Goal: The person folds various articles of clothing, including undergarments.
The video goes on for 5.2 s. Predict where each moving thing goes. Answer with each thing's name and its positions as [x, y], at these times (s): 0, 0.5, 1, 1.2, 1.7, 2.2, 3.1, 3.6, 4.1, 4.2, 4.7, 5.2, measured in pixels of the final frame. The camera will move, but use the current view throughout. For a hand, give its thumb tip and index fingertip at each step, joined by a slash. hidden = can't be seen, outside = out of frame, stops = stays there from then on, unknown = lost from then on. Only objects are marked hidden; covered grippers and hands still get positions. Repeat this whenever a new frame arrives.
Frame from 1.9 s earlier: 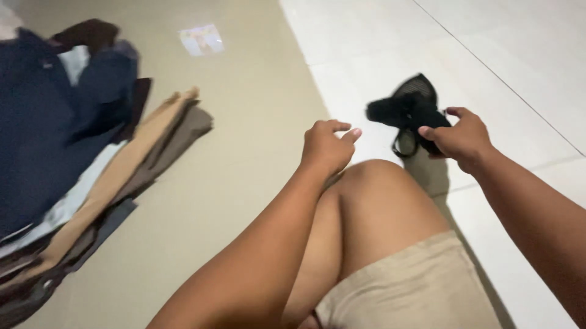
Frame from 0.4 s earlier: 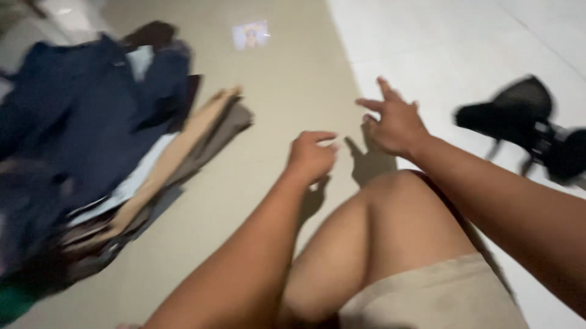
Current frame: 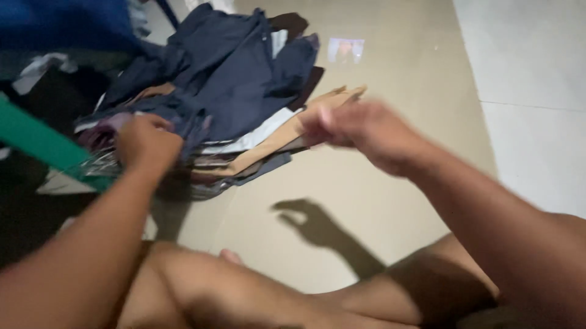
purple underwear: [103, 131] [129, 140] [127, 133] [128, 133] [164, 128] [313, 170] [368, 188] [392, 192] [453, 136] [469, 159] hidden hidden
navy blue briefs: [179, 123] [179, 123] [172, 125] [174, 122] [261, 149] [379, 186] [326, 168] [305, 170] [296, 194] [290, 193] [310, 185] [324, 175]
thin wire hanger: hidden hidden hidden hidden hidden [273, 103] [382, 142] [425, 147] [531, 118] [511, 116] [458, 214] [458, 214]
gray underwear: hidden hidden hidden hidden [164, 164] [206, 221] stops
left hand: [171, 137]/[171, 129] [120, 136]/[93, 137] [103, 133]/[68, 123] [85, 124]/[45, 112] [86, 79]/[95, 79] [254, 92]/[232, 67] [313, 141]/[323, 128] [264, 143]/[263, 144] [217, 149]/[220, 155] [220, 142]/[221, 146] [255, 128]/[261, 123] [236, 116]/[234, 112]
right hand: [332, 120]/[314, 122] [169, 36]/[160, 45] [224, 43]/[218, 45] [230, 68]/[227, 70] [186, 117]/[185, 112] [346, 87]/[333, 96] [392, 134]/[399, 152] [433, 133]/[427, 143] [544, 124]/[527, 103] [561, 113]/[537, 100] [495, 115]/[485, 95] [366, 173]/[365, 160]

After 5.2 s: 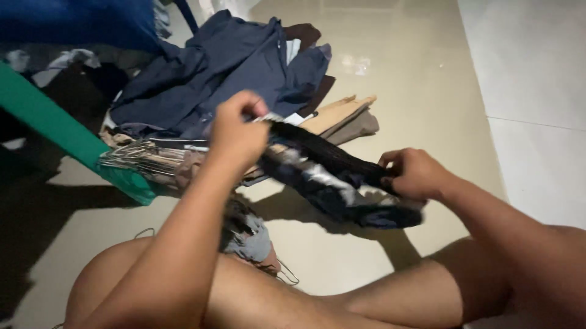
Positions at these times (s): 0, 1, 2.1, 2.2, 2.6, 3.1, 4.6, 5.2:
navy blue briefs: [334, 181] [362, 185] [349, 195] [347, 200] [349, 197] [343, 190] [347, 195] [347, 193]
left hand: [265, 116]/[264, 112] [302, 212]/[296, 197] [309, 230]/[308, 228] [295, 219]/[296, 213] [318, 206]/[317, 198] [321, 211]/[325, 210] [318, 209]/[327, 202] [329, 211]/[331, 208]
right hand: [383, 181]/[381, 168] [428, 204]/[426, 183] [398, 214]/[395, 210] [397, 211]/[394, 208] [392, 211]/[387, 209] [374, 225]/[378, 210] [378, 203]/[370, 200] [381, 205]/[372, 199]

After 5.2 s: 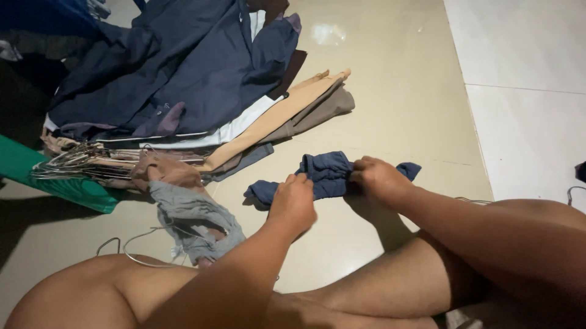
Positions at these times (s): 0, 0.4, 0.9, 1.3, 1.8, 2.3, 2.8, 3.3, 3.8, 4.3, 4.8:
navy blue briefs: [327, 176] [327, 177] [332, 203] [342, 197] [331, 203] [315, 210] [331, 214] [335, 203] [337, 199] [338, 222] [342, 244]
left hand: [309, 198]/[311, 193] [299, 199]/[303, 189] [304, 173]/[298, 171] [342, 213]/[348, 186] [329, 203]/[333, 196] [298, 172]/[299, 161] [326, 195]/[329, 184] [317, 239]/[329, 227] [323, 183]/[317, 177] [334, 205]/[326, 198] [349, 239]/[337, 226]
right hand: [362, 186]/[353, 180] [358, 183]/[350, 181] [361, 183]/[358, 180] [371, 188]/[373, 180] [336, 177]/[331, 173] [329, 203]/[315, 194] [354, 177]/[347, 179] [343, 195]/[335, 175] [354, 194]/[339, 187] [345, 214]/[347, 202] [354, 242]/[351, 223]

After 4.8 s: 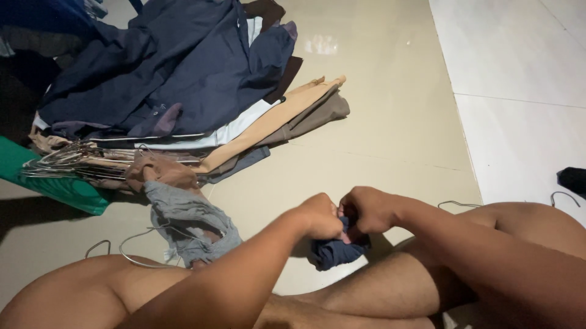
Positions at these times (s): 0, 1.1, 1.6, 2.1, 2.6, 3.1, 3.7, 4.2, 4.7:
navy blue briefs: [337, 247] [319, 206] [326, 208] [325, 208] [328, 205] [324, 218] [314, 210] stops
left hand: [344, 242]/[331, 229] [306, 197]/[304, 192] [317, 224]/[318, 193] [323, 211]/[318, 193] [308, 204]/[314, 197] [309, 211]/[314, 193] [306, 203]/[299, 197] [317, 226]/[303, 203] [308, 207]/[295, 205]
right hand: [349, 244]/[345, 226] [323, 206]/[322, 188] [336, 203]/[332, 187] [335, 211]/[324, 192] [327, 206]/[344, 195] [334, 208]/[327, 198] [325, 215]/[331, 202] [337, 206]/[334, 197] [328, 207]/[326, 196]

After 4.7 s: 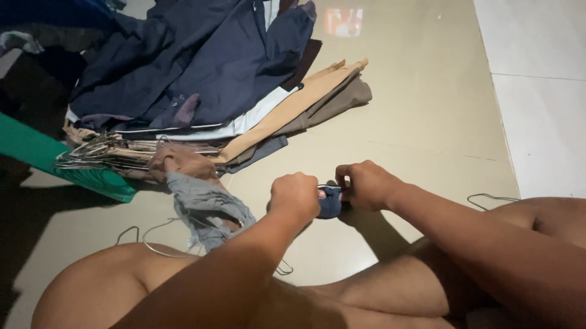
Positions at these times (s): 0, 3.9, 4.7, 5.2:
purple underwear: hidden outside [543, 164] [323, 209]
navy blue briefs: [329, 202] outside hidden hidden
thin wire hanger: [493, 197] [493, 197] [514, 116] [390, 132]
left hand: [323, 198]/[310, 196] [261, 211]/[259, 207] [294, 145]/[299, 144] [300, 148]/[292, 152]
right hand: [343, 199]/[342, 189] outside [517, 121]/[493, 106] [342, 130]/[334, 129]

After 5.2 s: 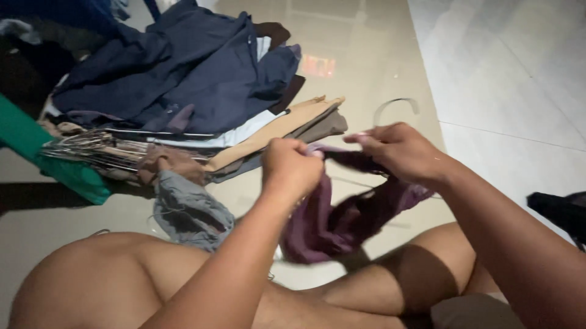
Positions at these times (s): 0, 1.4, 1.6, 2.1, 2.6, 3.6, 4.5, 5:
purple underwear: [343, 206] [373, 174] [389, 184] [338, 243] [338, 243] [338, 243] [338, 243] [344, 233]
thin wire hanger: [380, 155] [442, 147] [455, 111] [408, 132] [212, 77] [12, 298] hidden hidden
left hand: [318, 156]/[310, 159] [310, 152]/[314, 152] [316, 180]/[315, 179] [304, 130]/[300, 118] [238, 140]/[206, 57] outside unknown
right hand: [358, 142]/[348, 142] [466, 125]/[456, 139] [485, 111]/[474, 122] [401, 90]/[387, 99] [198, 89]/[179, 111] [241, 249]/[228, 243] [360, 218]/[353, 199] [359, 218]/[357, 213]

